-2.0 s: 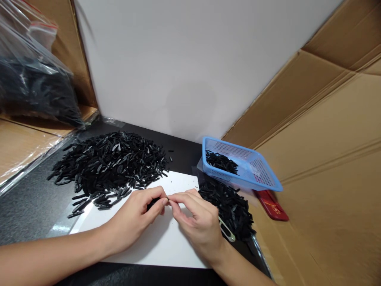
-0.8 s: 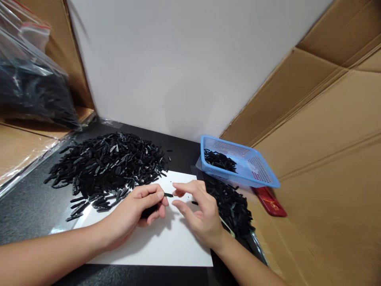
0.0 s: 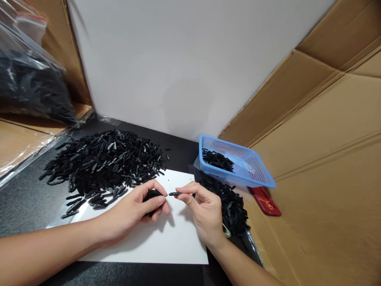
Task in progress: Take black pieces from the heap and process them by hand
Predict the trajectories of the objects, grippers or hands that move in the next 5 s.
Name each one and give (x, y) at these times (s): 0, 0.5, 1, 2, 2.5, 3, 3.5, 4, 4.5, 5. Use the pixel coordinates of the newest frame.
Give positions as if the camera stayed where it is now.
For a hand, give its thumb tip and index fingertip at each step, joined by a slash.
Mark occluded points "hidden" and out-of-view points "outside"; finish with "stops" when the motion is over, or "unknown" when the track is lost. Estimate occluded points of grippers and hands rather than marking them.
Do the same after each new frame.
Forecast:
handful of black plastic pieces: (152, 195) (148, 206) (148, 209) (148, 214) (151, 205) (153, 196) (150, 195) (150, 190) (148, 189) (146, 188)
small bunch of black plastic pieces: (193, 195) (184, 192) hidden hidden (188, 203) (191, 201) (195, 198) (187, 202) hidden hidden
left hand: (171, 196)/(165, 200) (167, 186)/(171, 197) (166, 186)/(163, 210) (168, 195)/(172, 204) (171, 200)/(164, 227) (168, 199)/(170, 199) (169, 193)/(165, 202) (167, 189)/(169, 184) (164, 187)/(167, 182) (163, 186)/(164, 180)
right hand: (178, 192)/(176, 193) (182, 189)/(183, 188) (171, 195)/(166, 193) (179, 185)/(185, 199) (167, 200)/(161, 200) (175, 189)/(173, 195) (178, 187)/(178, 191) (169, 191)/(162, 191) (174, 188)/(172, 198) (174, 191)/(168, 188)

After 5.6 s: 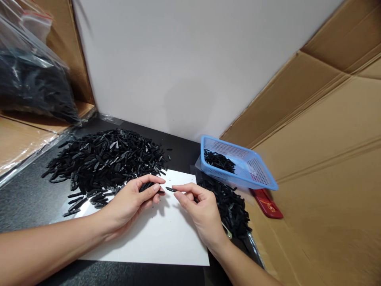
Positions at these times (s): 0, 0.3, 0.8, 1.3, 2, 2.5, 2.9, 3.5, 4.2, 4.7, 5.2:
handful of black plastic pieces: (147, 187) (147, 187) (149, 193) (149, 195) (148, 194) (143, 190) (146, 201) (148, 206) (147, 195) (147, 197) (148, 199)
left hand: (165, 183)/(165, 182) (166, 184)/(164, 183) (170, 189)/(166, 198) (171, 191)/(163, 202) (169, 190)/(163, 202) (166, 187)/(158, 196) (162, 180)/(166, 189) (167, 187)/(163, 202) (168, 187)/(163, 208) (170, 194)/(163, 210) (169, 198)/(169, 204)
right hand: (174, 193)/(170, 190) (175, 193)/(169, 190) (172, 195)/(168, 192) (172, 198)/(171, 198) (181, 191)/(177, 193) (164, 203)/(162, 197) (173, 195)/(169, 195) (170, 197)/(166, 200) (172, 197)/(168, 199) (171, 200)/(167, 198) (175, 201)/(170, 199)

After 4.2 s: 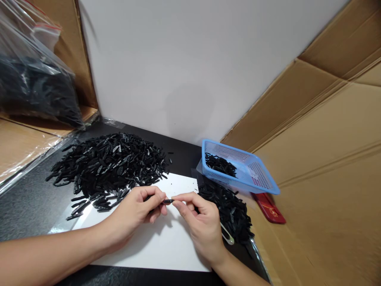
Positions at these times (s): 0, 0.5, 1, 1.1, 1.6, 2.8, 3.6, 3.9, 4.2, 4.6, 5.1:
small bunch of black plastic pieces: (196, 209) hidden hidden hidden hidden hidden hidden (198, 204) (198, 208) (202, 207) (204, 204)
thin black plastic piece: hidden hidden hidden hidden hidden hidden hidden (170, 197) (171, 200) (176, 199) (180, 196)
left hand: (171, 190)/(166, 212) (173, 198)/(166, 214) (172, 202)/(172, 208) (172, 204)/(172, 206) (171, 203)/(173, 207) (174, 197)/(167, 215) (173, 190)/(169, 195) (174, 195)/(166, 200) (172, 201)/(167, 203) (170, 197)/(172, 197) (175, 197)/(174, 199)
right hand: (175, 201)/(170, 203) (174, 204)/(170, 202) (177, 204)/(173, 203) (177, 205)/(173, 204) (178, 204)/(175, 209) (180, 203)/(170, 197) (181, 203)/(173, 197) (197, 192)/(194, 199) (176, 202)/(172, 198) (180, 200)/(174, 198) (184, 195)/(182, 202)

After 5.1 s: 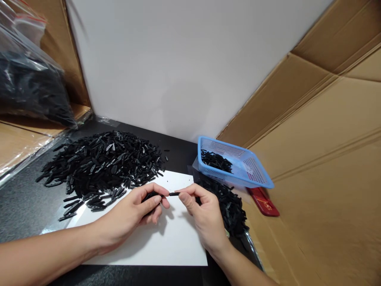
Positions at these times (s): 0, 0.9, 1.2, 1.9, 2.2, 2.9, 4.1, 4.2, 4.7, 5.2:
handful of black plastic pieces: (150, 196) (148, 199) (147, 200) (150, 215) (149, 207) (146, 194) (148, 197) (148, 197) (151, 211) (146, 198)
small bunch of black plastic pieces: (198, 201) (193, 205) (194, 211) (194, 211) (194, 214) hidden hidden (195, 202) (195, 205) (197, 206)
thin black plastic piece: (174, 194) (169, 200) (168, 199) (168, 209) (170, 211) (166, 195) (179, 195) hidden hidden hidden
left hand: (169, 195)/(168, 197) (171, 199)/(167, 207) (169, 199)/(162, 209) (164, 212)/(161, 225) (171, 209)/(166, 221) (168, 192)/(159, 203) (170, 197)/(171, 198) (169, 195)/(172, 196) (170, 195)/(171, 209) (168, 194)/(166, 202)
right hand: (178, 193)/(177, 199) (173, 198)/(174, 205) (173, 203)/(172, 207) (173, 211)/(172, 215) (177, 215)/(174, 218) (168, 215)/(167, 226) (184, 190)/(182, 197) (190, 186)/(190, 198) (173, 200)/(166, 196) (173, 199)/(169, 196)

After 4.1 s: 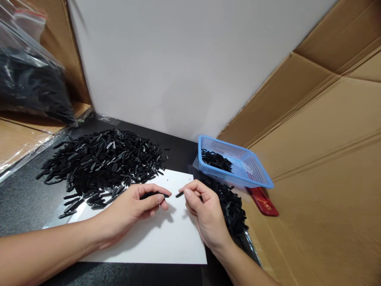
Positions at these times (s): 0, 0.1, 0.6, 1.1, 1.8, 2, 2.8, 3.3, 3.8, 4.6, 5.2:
handful of black plastic pieces: (149, 195) (149, 195) (151, 209) (147, 196) (148, 196) (148, 196) (147, 198) (147, 199) (148, 200) (149, 200) (150, 208)
small bunch of black plastic pieces: hidden (196, 201) (195, 204) (197, 204) (200, 201) (197, 202) (196, 203) (197, 208) (199, 204) (202, 197) (197, 205)
left hand: (170, 195)/(171, 196) (169, 193)/(172, 194) (170, 193)/(171, 207) (169, 192)/(166, 200) (170, 195)/(166, 196) (171, 196)/(166, 200) (171, 194)/(168, 207) (170, 198)/(167, 207) (170, 199)/(168, 210) (172, 200)/(167, 210) (167, 192)/(172, 194)
right hand: (184, 188)/(183, 196) (191, 185)/(191, 197) (173, 198)/(166, 195) (174, 197)/(169, 194) (183, 191)/(180, 195) (195, 181)/(195, 198) (174, 197)/(169, 196) (177, 200)/(170, 196) (177, 201)/(171, 200) (189, 186)/(187, 197) (173, 199)/(166, 193)

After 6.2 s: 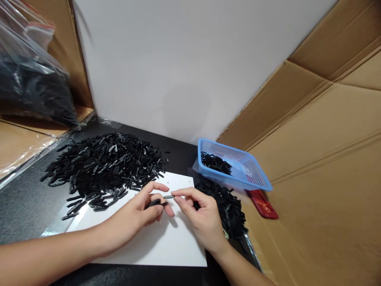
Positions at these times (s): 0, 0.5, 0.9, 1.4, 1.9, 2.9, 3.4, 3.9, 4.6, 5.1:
handful of black plastic pieces: (155, 203) (150, 198) (151, 204) (152, 207) (150, 212) (151, 215) (152, 212) (153, 213) (157, 199) (155, 201)
small bunch of black plastic pieces: (196, 205) (198, 203) (197, 205) (195, 206) (197, 205) (195, 208) (197, 207) (196, 209) (195, 211) (191, 211)
left hand: (167, 203)/(169, 192) (170, 193)/(167, 199) (170, 193)/(164, 200) (171, 194)/(166, 209) (167, 189)/(169, 205) (169, 193)/(164, 209) (169, 193)/(161, 209) (172, 196)/(167, 215) (167, 202)/(172, 196) (169, 199)/(170, 192)
right hand: (176, 197)/(170, 197) (180, 191)/(178, 199) (190, 188)/(192, 198) (174, 199)/(168, 197) (181, 195)/(179, 198) (172, 200)/(169, 203) (178, 198)/(170, 191) (174, 197)/(175, 209) (186, 189)/(191, 203) (169, 203)/(162, 205)

